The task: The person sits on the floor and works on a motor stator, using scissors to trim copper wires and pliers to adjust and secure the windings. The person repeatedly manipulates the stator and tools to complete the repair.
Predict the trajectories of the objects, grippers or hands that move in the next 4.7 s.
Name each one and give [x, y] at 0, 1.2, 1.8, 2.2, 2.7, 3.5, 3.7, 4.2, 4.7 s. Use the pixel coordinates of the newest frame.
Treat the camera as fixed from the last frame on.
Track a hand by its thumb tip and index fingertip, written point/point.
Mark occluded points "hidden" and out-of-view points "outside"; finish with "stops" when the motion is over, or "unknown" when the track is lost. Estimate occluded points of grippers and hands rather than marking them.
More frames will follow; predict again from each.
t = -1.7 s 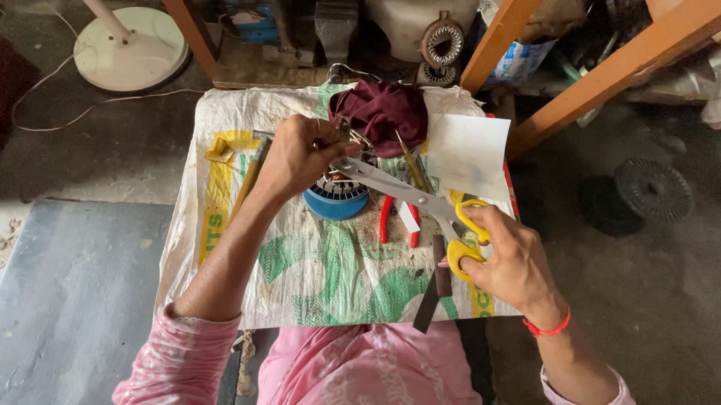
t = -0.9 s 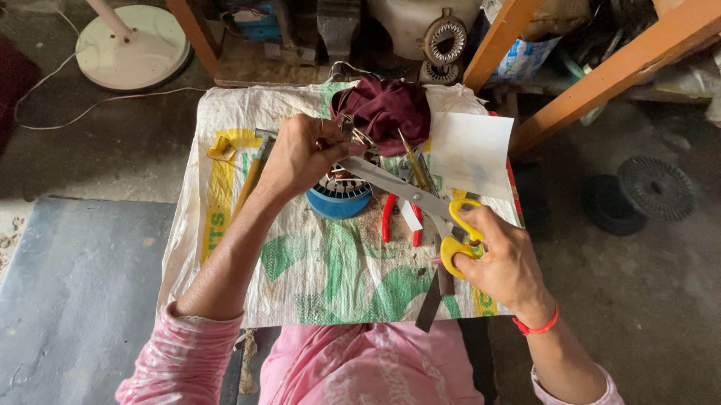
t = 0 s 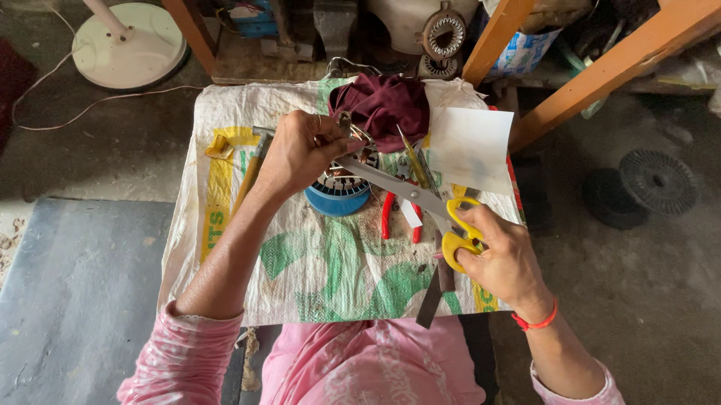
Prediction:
yellow-handled scissors: [431, 202] [480, 224] [462, 230] [457, 219] [452, 212] [454, 210] [454, 212] [481, 163] [437, 164]
left hand: [351, 142]/[354, 142] [377, 206]/[371, 201] [372, 205]/[373, 202] [373, 204]/[375, 200] [373, 205]/[373, 197] [374, 205]/[374, 197] [375, 205]/[375, 198] [349, 232]/[356, 218] [348, 193]/[344, 175]
right hand: [449, 242]/[459, 212] [509, 266]/[507, 246] [504, 256]/[488, 239] [498, 238]/[486, 227] [497, 234]/[482, 220] [500, 236]/[485, 217] [499, 235]/[484, 218] [485, 189]/[496, 180] [414, 183]/[425, 174]

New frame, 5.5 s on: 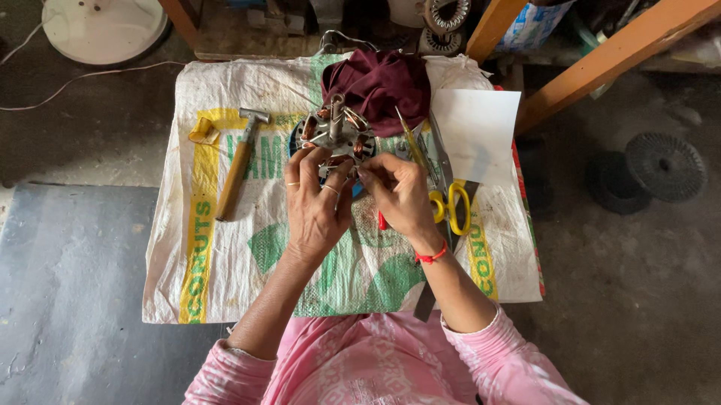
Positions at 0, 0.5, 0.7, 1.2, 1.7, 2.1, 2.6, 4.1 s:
left hand: [346, 186]/[350, 159] [343, 170]/[345, 159] [346, 172]/[344, 163] [344, 173]/[344, 162] [336, 171]/[343, 157] [330, 175]/[340, 159] [334, 171]/[337, 159] [339, 169]/[341, 163]
right hand: [360, 172]/[360, 174] [361, 173]/[355, 171] [358, 175]/[355, 170] [366, 169]/[359, 158] [352, 175]/[352, 159] [351, 168]/[351, 162] [352, 167]/[356, 160] [358, 163]/[351, 156]

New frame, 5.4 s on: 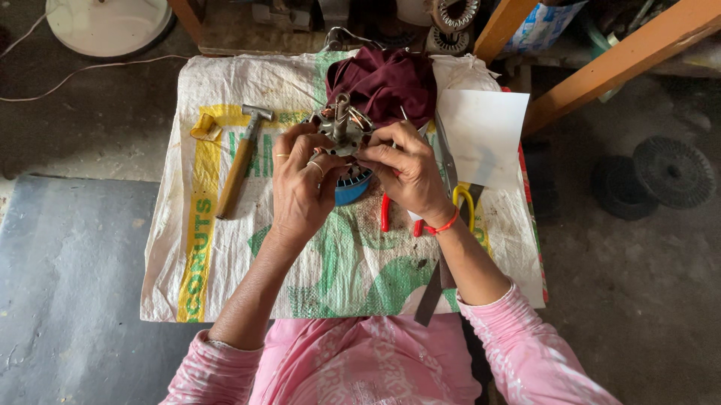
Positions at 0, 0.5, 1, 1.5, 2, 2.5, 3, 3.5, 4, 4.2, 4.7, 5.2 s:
left hand: [345, 167]/[344, 158] [345, 167]/[343, 160] [340, 169]/[344, 159] [340, 168]/[344, 158] [341, 169]/[347, 159] [342, 167]/[345, 159] [340, 168]/[346, 160] [340, 170]/[344, 161] [338, 177]/[341, 167] [341, 174]/[342, 166] [336, 178]/[346, 159] [334, 177]/[344, 159]
right hand: [365, 162]/[359, 151] [361, 165]/[365, 152] [356, 164]/[359, 155] [354, 168]/[362, 158] [356, 165]/[357, 155] [356, 168]/[355, 160] [359, 166]/[357, 163] [356, 175]/[357, 168] stops

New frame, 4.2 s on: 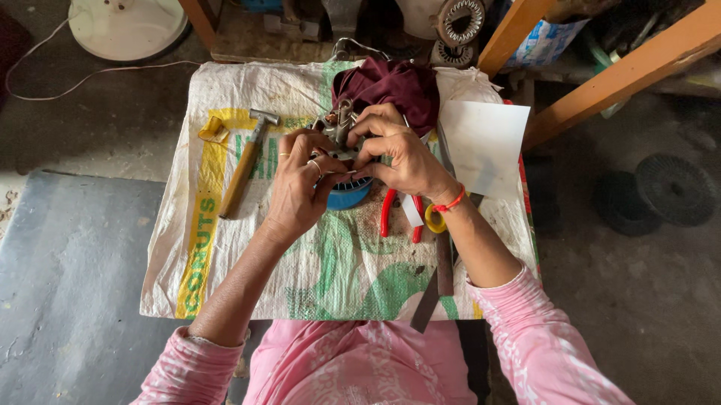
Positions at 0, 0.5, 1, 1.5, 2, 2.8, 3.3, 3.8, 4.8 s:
left hand: [343, 175]/[344, 167] [338, 179]/[348, 161] [336, 178]/[346, 160] [339, 177]/[345, 162] [346, 179]/[348, 165] [345, 174]/[340, 161] [347, 166]/[348, 150] [345, 190]/[321, 168] [336, 183]/[334, 167]
right hand: [365, 176]/[363, 168] [363, 177]/[362, 166] [363, 178]/[360, 168] [364, 175]/[363, 166] [364, 172]/[365, 165] [357, 172]/[366, 162] [361, 173]/[364, 165] [342, 184]/[348, 169] [336, 172]/[347, 166]

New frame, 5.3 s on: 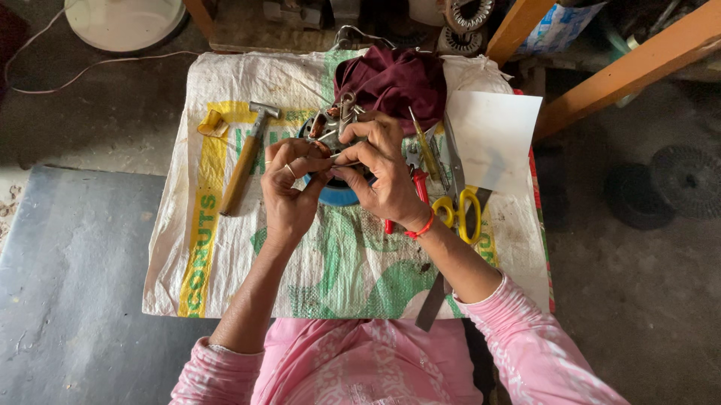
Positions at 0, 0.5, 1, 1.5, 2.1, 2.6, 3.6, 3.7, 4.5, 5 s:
left hand: [334, 174]/[332, 161] [327, 169]/[329, 163] [335, 175]/[333, 161] [337, 174]/[331, 164] [338, 173]/[327, 163] [337, 173]/[330, 163] [345, 182]/[345, 167] [343, 183]/[343, 169] [338, 165]/[337, 158] [343, 167]/[346, 154]
right hand: [332, 172]/[341, 165] [332, 173]/[342, 164] [335, 170]/[341, 164] [335, 174]/[337, 165] [339, 168]/[348, 163] [342, 171]/[349, 163] [373, 157]/[373, 151] [371, 157]/[371, 150] [367, 159]/[368, 152] [369, 163]/[373, 156]

